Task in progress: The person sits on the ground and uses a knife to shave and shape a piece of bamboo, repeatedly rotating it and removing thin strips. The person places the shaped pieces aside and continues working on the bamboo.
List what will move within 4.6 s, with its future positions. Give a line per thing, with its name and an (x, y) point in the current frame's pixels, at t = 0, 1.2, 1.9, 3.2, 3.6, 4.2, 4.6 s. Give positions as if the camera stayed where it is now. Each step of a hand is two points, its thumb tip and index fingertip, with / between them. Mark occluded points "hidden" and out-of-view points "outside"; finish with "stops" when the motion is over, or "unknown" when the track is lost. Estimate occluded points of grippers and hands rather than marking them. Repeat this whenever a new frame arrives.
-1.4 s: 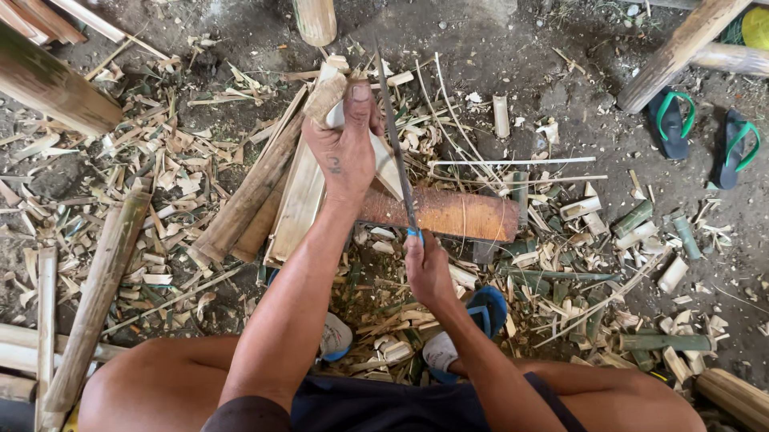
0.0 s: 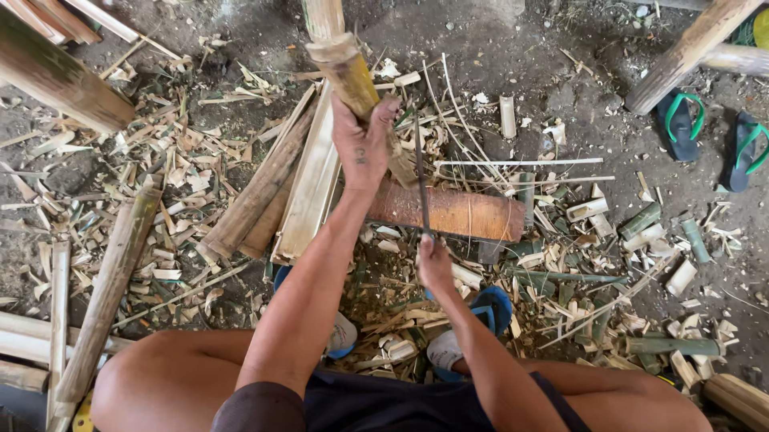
long knife with blue handle: (423, 198) (245, 252) (251, 216) (486, 151) (503, 123) (508, 127) (514, 125)
yellow-brown split bamboo piece: (367, 108) (120, 271) (142, 286) stops
pale tan split bamboo piece: (310, 176) (310, 176) (310, 176) (390, 141) (462, 174) (467, 183) (477, 177)
left hand: (392, 104)/(372, 84) (140, 262)/(110, 240) (212, 238)/(213, 216) (413, 150)/(394, 101) (465, 188)/(466, 142) (473, 210)/(475, 154) (473, 200)/(473, 152)
right hand: (427, 236)/(417, 251) (278, 279)/(286, 292) (279, 254)/(287, 264) (470, 237)/(476, 231) (493, 243)/(507, 196) (503, 253)/(512, 212) (518, 250)/(541, 232)

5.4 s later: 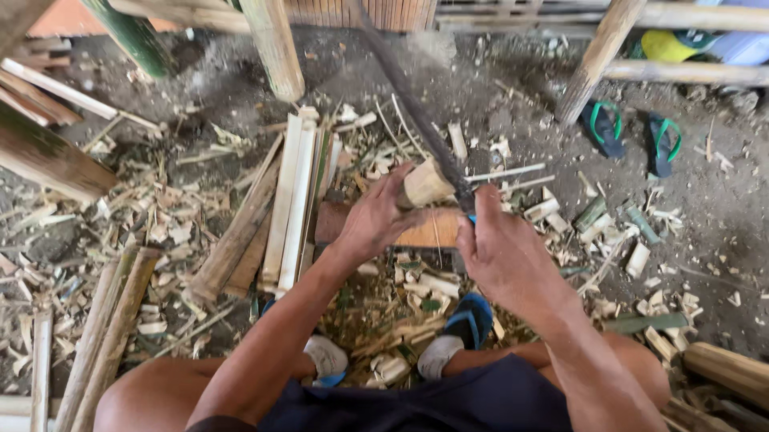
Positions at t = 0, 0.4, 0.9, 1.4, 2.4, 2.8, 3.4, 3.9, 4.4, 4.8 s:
long knife with blue handle: (423, 126) (420, 138) (382, 205) (399, 224) (396, 236) (399, 245) (393, 237) (392, 225) (379, 189) (388, 216)
pale tan split bamboo piece: (424, 186) (407, 186) (413, 209) (451, 219) (377, 152) (362, 163) (356, 145) (342, 173) (353, 185) (355, 188)
left hand: (422, 216)/(407, 163) (359, 40)/(360, 18) (368, 142)/(360, 149) (377, 171)/(377, 175) (390, 143)/(381, 134) (381, 150)/(370, 138) (372, 145)/(363, 124) (340, 145)/(330, 134) (360, 170)/(359, 170) (356, 160)/(354, 156)
right hand: (463, 234)/(477, 218) (467, 208)/(480, 208) (424, 242)/(433, 227) (420, 255)/(423, 239) (394, 253)/(400, 249) (394, 253)/(403, 250) (396, 260)/(406, 260) (411, 277)/(414, 283) (414, 260)/(406, 277) (403, 272)/(403, 281)

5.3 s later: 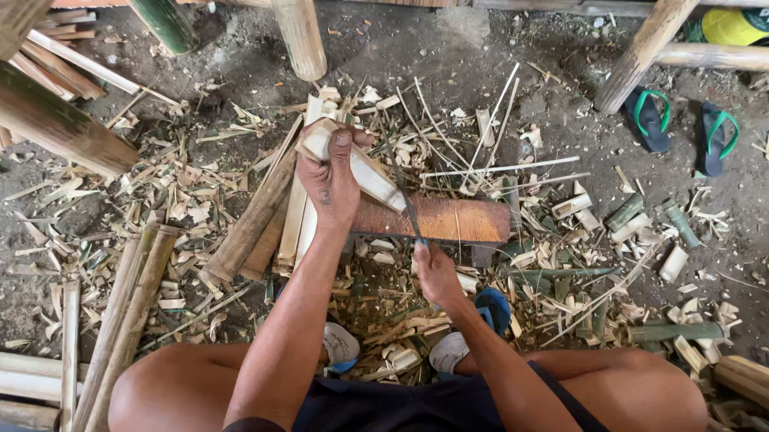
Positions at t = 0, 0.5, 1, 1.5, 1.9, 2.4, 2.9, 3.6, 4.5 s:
long knife with blue handle: (407, 202) (400, 219) (421, 226) (390, 154) (425, 218) (419, 220) (427, 234) (422, 222) (396, 197)
pale tan split bamboo piece: (361, 168) (354, 158) (352, 145) (358, 139) (368, 137) (375, 139) (330, 114) (376, 135) (346, 153)
left hand: (341, 134)/(344, 129) (330, 123)/(340, 125) (334, 120)/(319, 93) (372, 116)/(339, 112) (376, 110)/(347, 107) (392, 122)/(367, 107) (362, 161)/(332, 133) (389, 159)/(378, 153) (326, 124)/(334, 109)
right hand: (424, 247)/(419, 262) (407, 245)/(405, 250) (428, 257)/(431, 272) (411, 232)/(407, 247) (431, 246)/(427, 261) (426, 251)/(424, 260) (432, 252)/(431, 273) (431, 254)/(428, 272) (413, 240)/(413, 258)

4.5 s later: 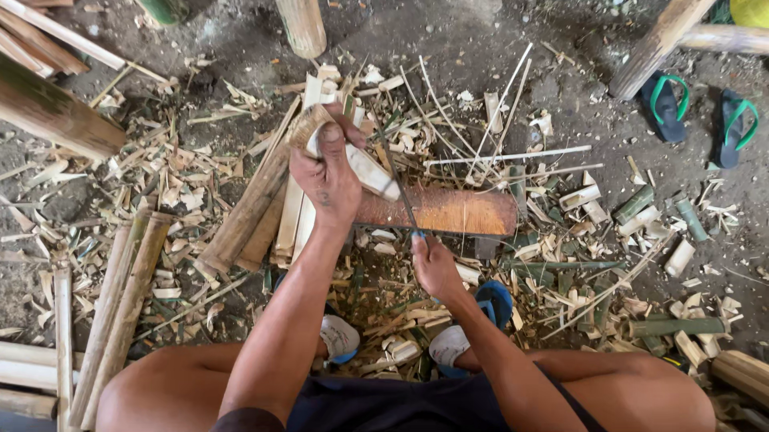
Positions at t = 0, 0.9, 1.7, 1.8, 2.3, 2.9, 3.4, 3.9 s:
long knife with blue handle: (401, 194) (390, 153) (394, 174) (415, 199) (419, 215) (302, 201) (256, 245) (286, 214)
pale tan split bamboo piece: (351, 156) (363, 142) (345, 122) (341, 124) (328, 128) (216, 100) (123, 318) (145, 300)
left hand: (330, 126)/(338, 107) (382, 129)/(349, 105) (365, 109)/(331, 93) (366, 109)/(331, 97) (362, 139)/(338, 123) (234, 176)/(200, 144) (142, 302)/(104, 271) (291, 230)/(290, 218)
right hand: (418, 240)/(417, 257) (423, 255)/(419, 266) (407, 238)/(400, 251) (420, 237)/(417, 243) (429, 242)/(423, 246) (337, 241)/(340, 257) (289, 271)/(300, 285) (313, 255)/(328, 267)

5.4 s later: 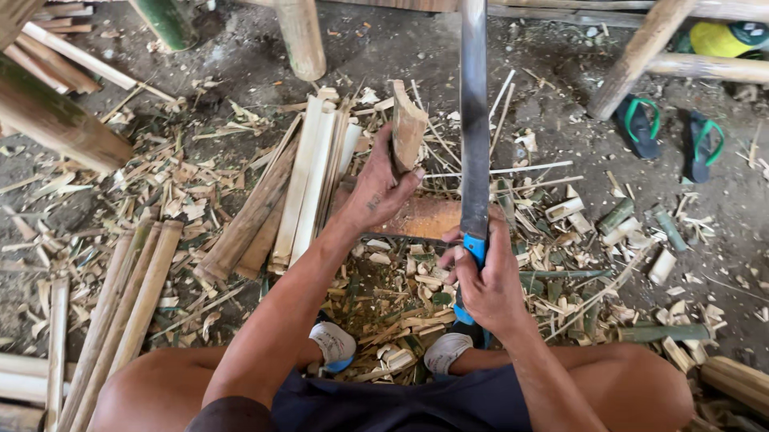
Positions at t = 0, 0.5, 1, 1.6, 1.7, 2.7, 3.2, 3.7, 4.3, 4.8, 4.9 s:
long knife with blue handle: (475, 150) (467, 132) (475, 122) (465, 115) (467, 116) (434, 206) (413, 226) (407, 234) (411, 230) (425, 128) (425, 187)
split bamboo piece with green patch: (406, 134) (439, 189) (447, 182) (462, 182) (464, 183) (459, 199) (421, 302) (376, 147) (398, 129) (372, 115) (383, 116)
left hand: (418, 174)/(391, 121) (441, 219)/(435, 134) (448, 212)/(448, 129) (449, 205)/(442, 133) (452, 208)/(444, 132) (401, 114)/(377, 149) (379, 173)/(378, 171) (400, 131)/(374, 98) (413, 115)/(406, 90) (389, 117)/(379, 81) (397, 115)/(387, 80)
right hand: (461, 247)/(471, 218) (474, 242)/(475, 209) (481, 241)/(484, 215) (503, 233)/(525, 223) (502, 230)/(526, 221) (456, 196)/(467, 188) (416, 226)/(423, 223) (392, 242)/(401, 244) (405, 237)/(409, 234) (421, 208)/(429, 200) (417, 219)/(424, 212)

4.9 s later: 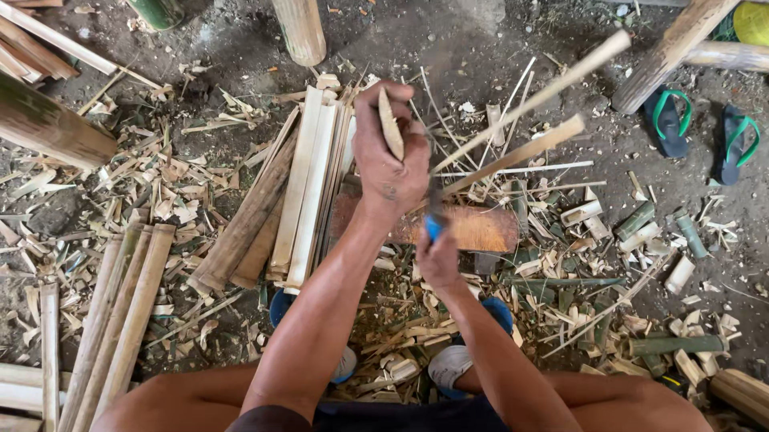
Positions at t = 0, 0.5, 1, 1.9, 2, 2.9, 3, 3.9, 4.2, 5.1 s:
long knife with blue handle: (433, 192) (422, 196) (412, 220) (386, 179) (392, 184) (402, 197) (424, 232) (409, 214) (419, 233) (427, 233)
split bamboo piece with green patch: (392, 130) (365, 124) (383, 122) (361, 196) (367, 204) (363, 187) (364, 190) (359, 190) (357, 190) (389, 187)
left hand: (408, 131)/(398, 94) (389, 127)/(377, 90) (395, 131)/(382, 96) (364, 183)/(352, 169) (373, 191)/(358, 181) (356, 158)/(350, 144) (354, 158)/(348, 142) (346, 159)/(334, 146) (344, 168)/(317, 126) (403, 171)/(365, 152)
right hand: (423, 227)/(430, 219) (416, 225)/(423, 224) (414, 232)/(424, 226) (432, 294)/(418, 299) (427, 293)/(416, 305) (422, 262)/(416, 276) (427, 255)/(421, 272) (426, 262)/(425, 276) (429, 263)/(426, 285) (440, 271)/(433, 290)

